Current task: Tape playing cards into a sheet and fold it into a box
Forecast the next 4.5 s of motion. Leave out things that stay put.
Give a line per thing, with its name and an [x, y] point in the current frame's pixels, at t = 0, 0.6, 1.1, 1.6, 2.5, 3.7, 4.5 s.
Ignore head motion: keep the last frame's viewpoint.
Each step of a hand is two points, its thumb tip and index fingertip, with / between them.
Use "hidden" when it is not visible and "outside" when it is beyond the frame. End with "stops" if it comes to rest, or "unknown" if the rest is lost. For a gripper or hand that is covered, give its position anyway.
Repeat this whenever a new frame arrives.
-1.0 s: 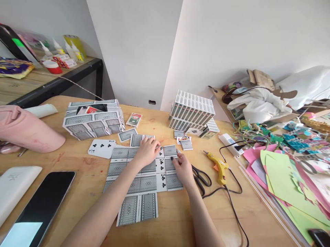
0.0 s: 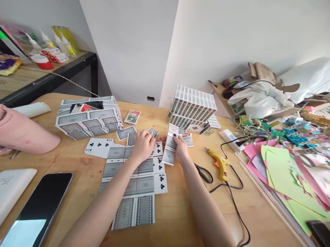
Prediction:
narrow strip of joined playing cards: [171, 145] [175, 166] [173, 167] [173, 166] [168, 167] [172, 166] [172, 166]
left hand: [154, 138]/[154, 141] [158, 143]/[155, 144] [156, 142]/[156, 143] [156, 142]/[156, 143] [157, 142]/[156, 143] stops
right hand: [173, 137]/[173, 136] [174, 150]/[174, 148] [172, 150]/[171, 149] [172, 150]/[169, 146] [166, 156]/[168, 148] [172, 155]/[171, 151] [170, 155]/[170, 151]

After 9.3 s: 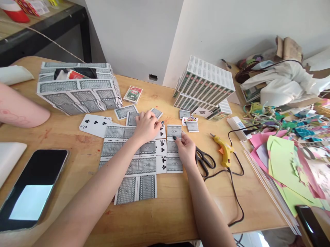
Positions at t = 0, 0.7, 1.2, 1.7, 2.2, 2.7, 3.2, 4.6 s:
sheet of joined playing cards: [138, 158] [137, 158] [137, 158] [137, 158] [137, 159] [138, 158] [139, 159] [150, 159]
narrow strip of joined playing cards: [174, 148] [173, 148] [172, 148] [173, 149] [173, 150] [170, 151] [166, 152] [176, 153]
left hand: [161, 123]/[157, 127] [161, 124]/[157, 127] [161, 124]/[157, 127] [159, 126]/[159, 127] [159, 127]/[160, 127] [159, 127]/[161, 127] [161, 123]/[162, 127] [120, 146]/[117, 148]
right hand: [175, 137]/[175, 133] [174, 136]/[174, 132] [173, 136]/[172, 132] [172, 132]/[171, 133] [170, 132]/[170, 131] [168, 132]/[167, 131] [163, 131]/[161, 131] [173, 152]/[173, 147]

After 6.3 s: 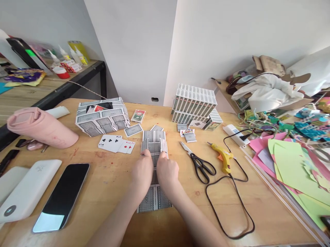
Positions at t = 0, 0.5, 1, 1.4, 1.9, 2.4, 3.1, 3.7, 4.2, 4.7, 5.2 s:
sheet of joined playing cards: [155, 165] [155, 169] [155, 168] [157, 168] [157, 169] [158, 169] [155, 164] [156, 153] [155, 163] stops
left hand: [144, 161]/[145, 157] [138, 163]/[140, 161] unknown
right hand: [167, 162]/[164, 161] [172, 159]/[171, 160] [174, 136]/[172, 143] [171, 133]/[167, 133] [169, 134]/[162, 137] [170, 134]/[163, 136] [176, 133]/[167, 134] [175, 147]/[171, 140] [175, 147]/[167, 144] [173, 143]/[170, 138] [185, 152]/[186, 141]

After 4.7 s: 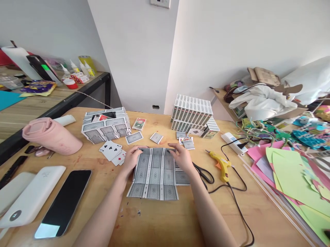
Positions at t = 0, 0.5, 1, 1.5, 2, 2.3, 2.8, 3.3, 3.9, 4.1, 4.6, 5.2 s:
sheet of joined playing cards: [155, 174] [154, 172] [155, 171] [155, 171] [155, 171] [155, 172] [154, 173] [152, 177] [146, 183] [145, 179] [139, 177] [142, 179]
three of clubs playing card: [110, 150] [110, 150] [110, 150] [110, 150] [110, 150] [109, 147] [112, 145] [170, 155] [172, 152] [176, 148] [173, 144] [171, 147]
left hand: [142, 151]/[147, 150] [139, 150]/[143, 149] [140, 151]/[145, 148] [141, 149]/[147, 148] [132, 147]/[134, 141] [124, 148]/[121, 143] [121, 143]/[122, 140] [162, 148]/[165, 145] [129, 156]/[132, 153] [141, 148]/[145, 146] [152, 144]/[152, 144] [154, 147]/[156, 145]
right hand: [172, 151]/[169, 146] [183, 160]/[185, 149] [173, 156]/[172, 145] [174, 150]/[171, 147] [175, 151]/[172, 147] [174, 152]/[172, 146] [174, 154]/[174, 145] [173, 157]/[176, 158] [178, 154]/[179, 158] [177, 154]/[177, 153] [175, 149]/[178, 152] [174, 150]/[174, 149]

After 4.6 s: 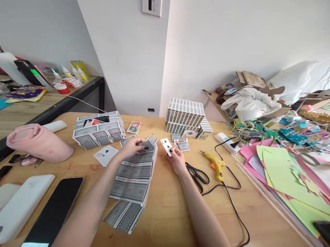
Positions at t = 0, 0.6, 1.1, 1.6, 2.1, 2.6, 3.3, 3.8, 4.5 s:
sheet of joined playing cards: [134, 181] [137, 184] [138, 185] [139, 185] [139, 185] [140, 185] stops
three of clubs playing card: [167, 146] [166, 149] [164, 152] [163, 152] [163, 151] stops
right hand: [170, 151]/[173, 153] [169, 152]/[170, 151] [168, 156]/[165, 152] [166, 153]/[166, 154] [166, 151]/[166, 154] [165, 152]/[165, 153] [165, 157]/[165, 155] [165, 156]/[165, 155] [161, 155]/[162, 154]

